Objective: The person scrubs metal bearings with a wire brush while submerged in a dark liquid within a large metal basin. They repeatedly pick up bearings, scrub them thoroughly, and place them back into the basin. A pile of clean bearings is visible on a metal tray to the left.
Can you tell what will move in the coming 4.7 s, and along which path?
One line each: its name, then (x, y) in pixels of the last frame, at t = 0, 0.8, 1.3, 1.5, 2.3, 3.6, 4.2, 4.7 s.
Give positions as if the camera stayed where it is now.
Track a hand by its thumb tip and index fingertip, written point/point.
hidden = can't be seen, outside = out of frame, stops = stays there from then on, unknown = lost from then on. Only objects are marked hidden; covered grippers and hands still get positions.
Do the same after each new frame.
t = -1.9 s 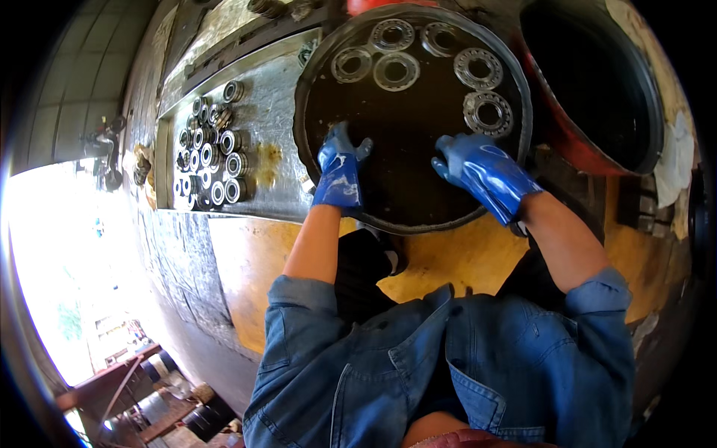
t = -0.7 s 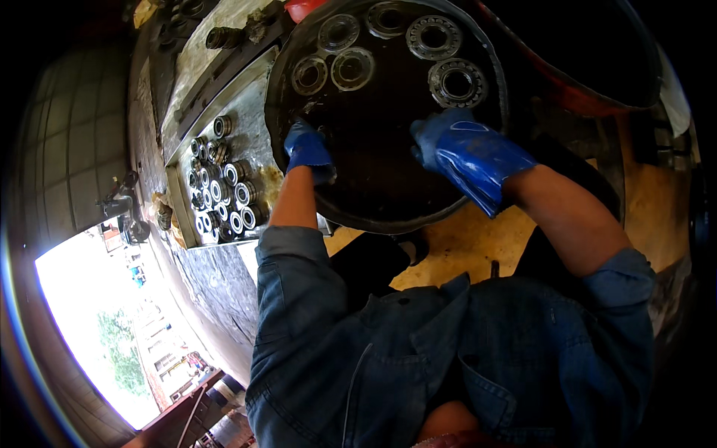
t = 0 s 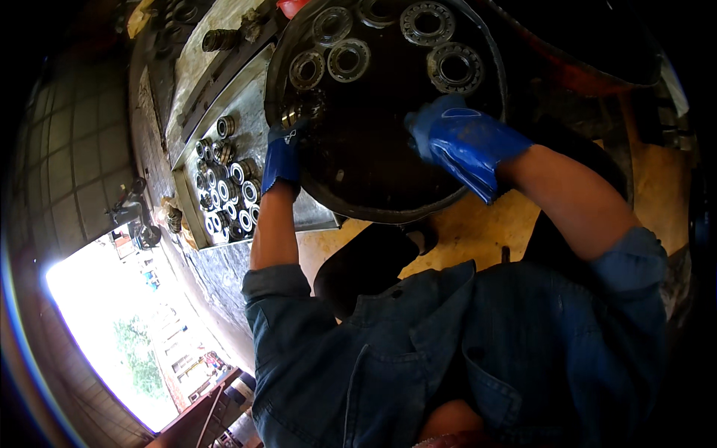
large steel double-row roller bearing: (303, 111) (369, 143) (373, 140) (379, 135) (381, 136) (392, 137) (398, 137) (391, 139)
left hand: (307, 127)/(310, 119) (383, 145)/(386, 146) (387, 148)/(386, 142) (392, 135)/(389, 139) (394, 140)/(392, 141) (381, 142)/(390, 141) (382, 140)/(389, 137) (380, 144)/(384, 142)
right hand: (422, 144)/(421, 128) (423, 149)/(428, 137) (420, 148)/(429, 134) (428, 147)/(434, 133) (422, 148)/(432, 133) (403, 139)/(415, 133) (415, 126)/(421, 120) (398, 124)/(410, 117)

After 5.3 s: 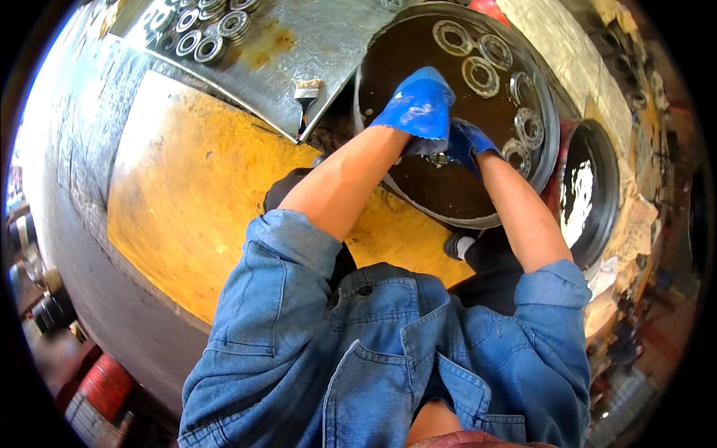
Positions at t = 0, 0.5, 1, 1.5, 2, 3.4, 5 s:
large steel double-row roller bearing: (439, 155) (435, 141) (429, 136) (436, 140) (434, 140) (439, 131) (435, 135)
left hand: (437, 108)/(438, 99) (442, 96)/(451, 79) (433, 75)/(439, 64) (455, 74)/(453, 76) (447, 65)/(453, 64) (433, 51)/(444, 53) (413, 47)/(427, 44)
right hand: (436, 138)/(438, 137) (439, 150)/(439, 147) (436, 144)/(434, 139) (440, 149)/(440, 140) (443, 148)/(436, 141) (450, 151)/(444, 145) (441, 146)/(437, 140)

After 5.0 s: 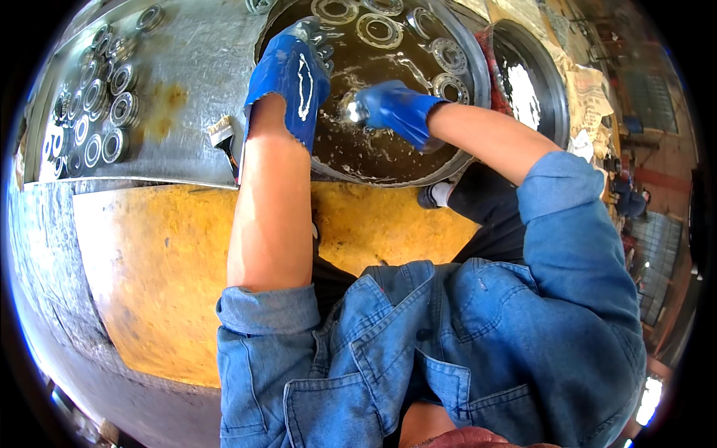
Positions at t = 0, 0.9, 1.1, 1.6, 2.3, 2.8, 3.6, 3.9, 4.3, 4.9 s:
left hand: (285, 41)/(298, 30) (317, 61)/(312, 47) (313, 62)/(306, 50) (309, 64)/(303, 51) (310, 65)/(311, 47) unknown

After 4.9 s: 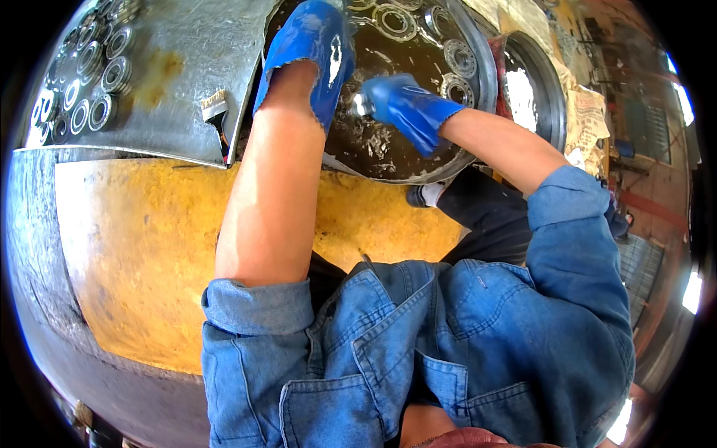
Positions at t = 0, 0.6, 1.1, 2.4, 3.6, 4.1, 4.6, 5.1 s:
large steel double-row roller bearing: (362, 103) (357, 93) (365, 99) (370, 111) (382, 90) (370, 107) (349, 104) (376, 96)
right hand: (376, 107)/(366, 103) (372, 103)/(363, 102) (376, 112)/(372, 103) (380, 109)/(371, 103) (370, 111)/(362, 104) (375, 104)/(360, 100) (374, 102)/(370, 95) (394, 101)/(387, 89)

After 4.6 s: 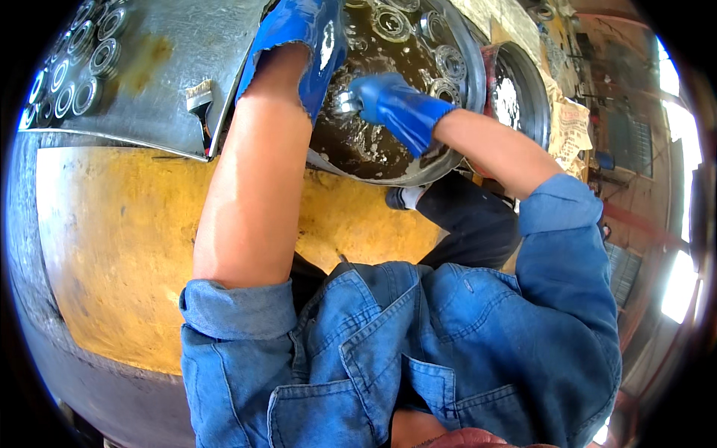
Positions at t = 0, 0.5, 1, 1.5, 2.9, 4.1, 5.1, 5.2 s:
large steel double-row roller bearing: (346, 103) (376, 98) (382, 112) (354, 104) (371, 100) (359, 91) (354, 97) (350, 88)
right hand: (373, 103)/(369, 96) (394, 105)/(388, 92) (393, 116)/(379, 104) (416, 111)/(415, 104) (415, 121)/(413, 107) (440, 130)/(436, 118) (433, 147)/(426, 128) (434, 147)/(427, 128)

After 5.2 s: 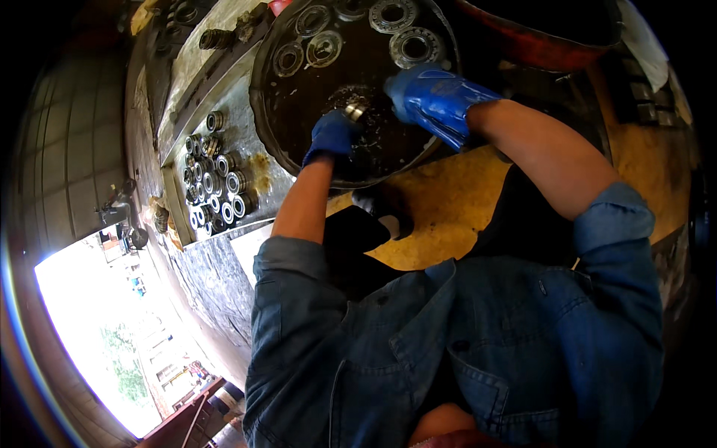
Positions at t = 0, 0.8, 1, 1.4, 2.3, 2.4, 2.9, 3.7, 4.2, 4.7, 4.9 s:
right hand: (413, 108)/(404, 95) (414, 111)/(412, 106) (409, 112)/(407, 107) (415, 112)/(412, 107) (406, 116)/(402, 113) (405, 113)/(403, 111) (408, 116)/(404, 112) stops

